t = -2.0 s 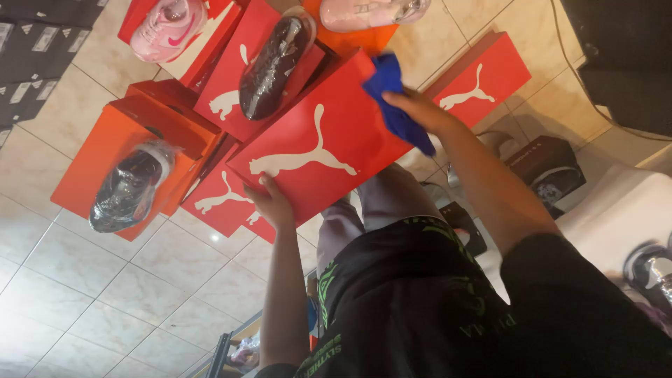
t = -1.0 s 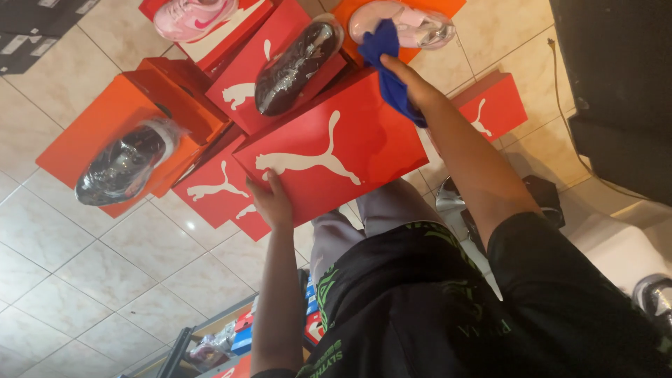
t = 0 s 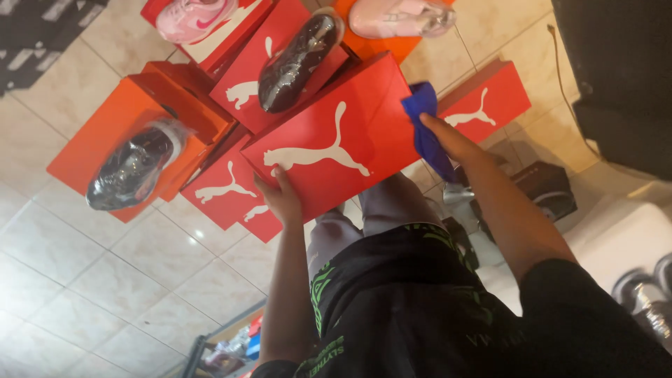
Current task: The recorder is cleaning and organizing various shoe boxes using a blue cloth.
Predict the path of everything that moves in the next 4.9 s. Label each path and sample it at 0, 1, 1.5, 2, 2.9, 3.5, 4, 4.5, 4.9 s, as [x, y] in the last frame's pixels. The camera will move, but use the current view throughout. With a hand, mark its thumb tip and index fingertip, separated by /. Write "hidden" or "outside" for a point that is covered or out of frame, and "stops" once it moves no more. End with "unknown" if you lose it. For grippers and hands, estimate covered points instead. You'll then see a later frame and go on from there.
blue cloth: [427, 128] [433, 142] [373, 178] [394, 163] [328, 205] [325, 205] [420, 132] [323, 208] [424, 136]
red Puma shoe box: [331, 142] [362, 126] [368, 124] [364, 124] [366, 120] [361, 123] stops
left hand: [276, 168]/[253, 168] [339, 86]/[326, 86] [344, 89]/[331, 85] [341, 88]/[325, 89] [339, 84]/[325, 86] [335, 86]/[320, 82] [332, 85]/[320, 84] [333, 85]/[318, 88] [331, 87]/[319, 91]
right hand: [417, 113]/[417, 118] [452, 129]/[435, 106] [378, 165]/[374, 163] [398, 140]/[392, 154] [331, 184]/[334, 187] [340, 189]/[330, 194] [431, 117]/[422, 107] [332, 192]/[337, 189] [434, 124]/[425, 115]

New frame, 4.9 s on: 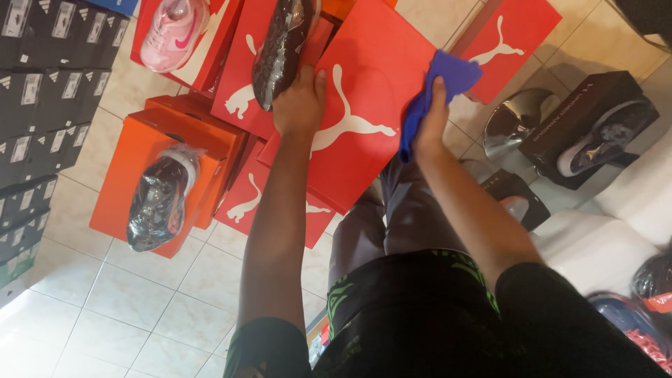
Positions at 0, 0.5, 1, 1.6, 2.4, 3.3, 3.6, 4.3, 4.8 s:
blue cloth: [433, 97] [419, 116] [361, 183] [401, 182] [330, 164] [302, 150] [343, 179] [346, 185] [296, 142]
red Puma shoe box: [359, 105] [360, 106] [363, 107] [356, 114] [371, 109] stops
left hand: [321, 72]/[310, 80] [321, 71]/[312, 75] [323, 70]/[309, 76] [314, 70]/[311, 56] [357, 188]/[315, 176] [303, 150]/[290, 140] [345, 184]/[328, 171] [356, 190]/[331, 179] [300, 134]/[282, 127]
right hand: [439, 80]/[428, 74] [422, 95]/[410, 85] [371, 163]/[354, 163] [388, 206]/[393, 200] [368, 107]/[380, 58] [368, 112]/[387, 61] [368, 110]/[390, 60] stops

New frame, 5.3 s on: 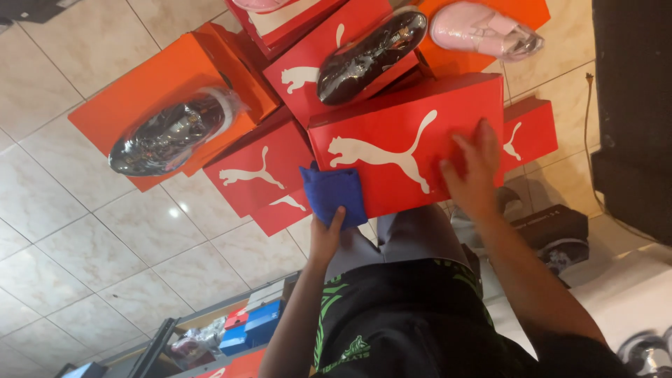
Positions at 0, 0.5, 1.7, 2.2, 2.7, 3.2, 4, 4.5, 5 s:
blue cloth: [335, 195] [301, 213] [323, 57] [362, 41] [455, 26] [420, 39] [461, 61] [351, 68] [307, 75]
red Puma shoe box: [407, 149] [438, 145] [423, 102] [421, 101] [406, 112] [395, 120] [398, 119] [403, 114] [404, 114]
left hand: [342, 208]/[331, 199] [323, 220]/[318, 219] [361, 30]/[322, 17] [401, 33]/outside [504, 25]/outside [473, 47]/[467, 3] [500, 77]/[506, 42] [399, 62]/[379, 23] [346, 52]/[324, 25]
right hand: [444, 160]/[453, 134] [577, 83]/[540, 94] [527, 42]/[523, 8] [517, 77]/[539, 38] [544, 29]/[510, 1] [523, 38]/[491, 22] [533, 34]/[500, 24] [521, 42]/[494, 30] [524, 41]/[499, 23]

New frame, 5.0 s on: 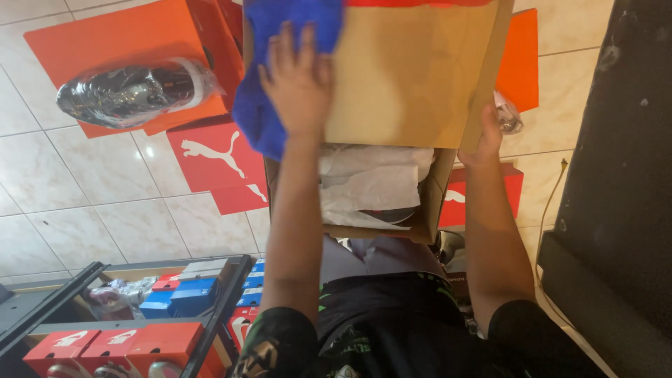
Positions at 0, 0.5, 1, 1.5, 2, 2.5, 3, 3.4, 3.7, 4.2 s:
blue cloth: [278, 68] [415, 68] [412, 76] [296, 69] [352, 68] [389, 169] [266, 252] [295, 220] [288, 219] [427, 287]
red Puma shoe box: [365, 136] [362, 138] [372, 143] [375, 137] [370, 139] [385, 125] [407, 161] [388, 166] [397, 182] [529, 266]
left hand: [325, 58]/[308, 24] [458, 91]/[466, 56] [445, 104]/[463, 72] [343, 68]/[322, 32] [397, 91]/[389, 50] [381, 198]/[396, 182] [304, 237]/[297, 239] [318, 186]/[314, 169] [318, 183]/[314, 179] [455, 261]/[435, 245]
right hand: [486, 106]/[471, 81] [481, 108]/[475, 74] [489, 114]/[484, 85] [493, 110]/[480, 87] [498, 108]/[479, 86] [571, 123]/[542, 81] [468, 176]/[481, 151] [461, 175]/[478, 158] [467, 200]/[484, 179] [594, 303]/[597, 275]

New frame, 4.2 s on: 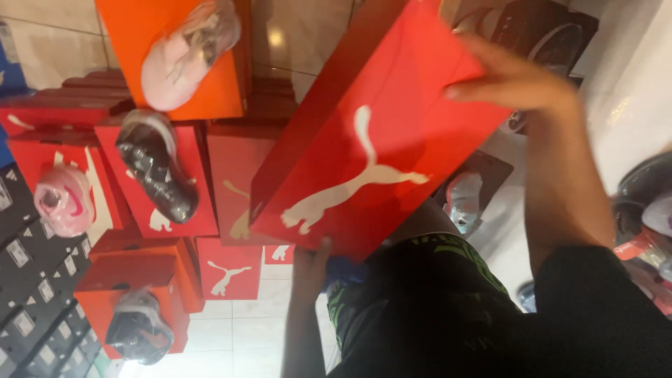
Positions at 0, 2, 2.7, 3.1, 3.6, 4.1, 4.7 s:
blue cloth: [344, 273] [411, 20] [399, 20] [396, 30] [394, 24] stops
red Puma shoe box: [376, 147] outside outside outside outside outside outside
left hand: [328, 237]/[326, 223] outside/[397, 2] outside/[375, 5] [386, 11]/[374, 12] [383, 3]/[371, 7] stops

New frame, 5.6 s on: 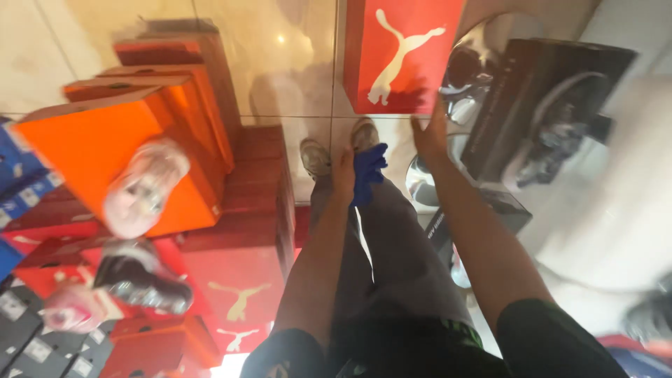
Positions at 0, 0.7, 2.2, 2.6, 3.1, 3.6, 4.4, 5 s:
blue cloth: [368, 171] outside outside outside outside outside [330, 280] [338, 252]
red Puma shoe box: hidden [325, 320] [325, 320] [325, 320] [325, 320] [325, 320] [308, 303] [319, 289]
left hand: [345, 146]/[368, 146] outside/[285, 365] outside outside outside outside [323, 319]/[323, 317] [317, 318]/[318, 316]
right hand: [412, 116]/[434, 94] outside/[333, 348] outside outside outside outside [310, 282]/[316, 269] [318, 256]/[326, 244]

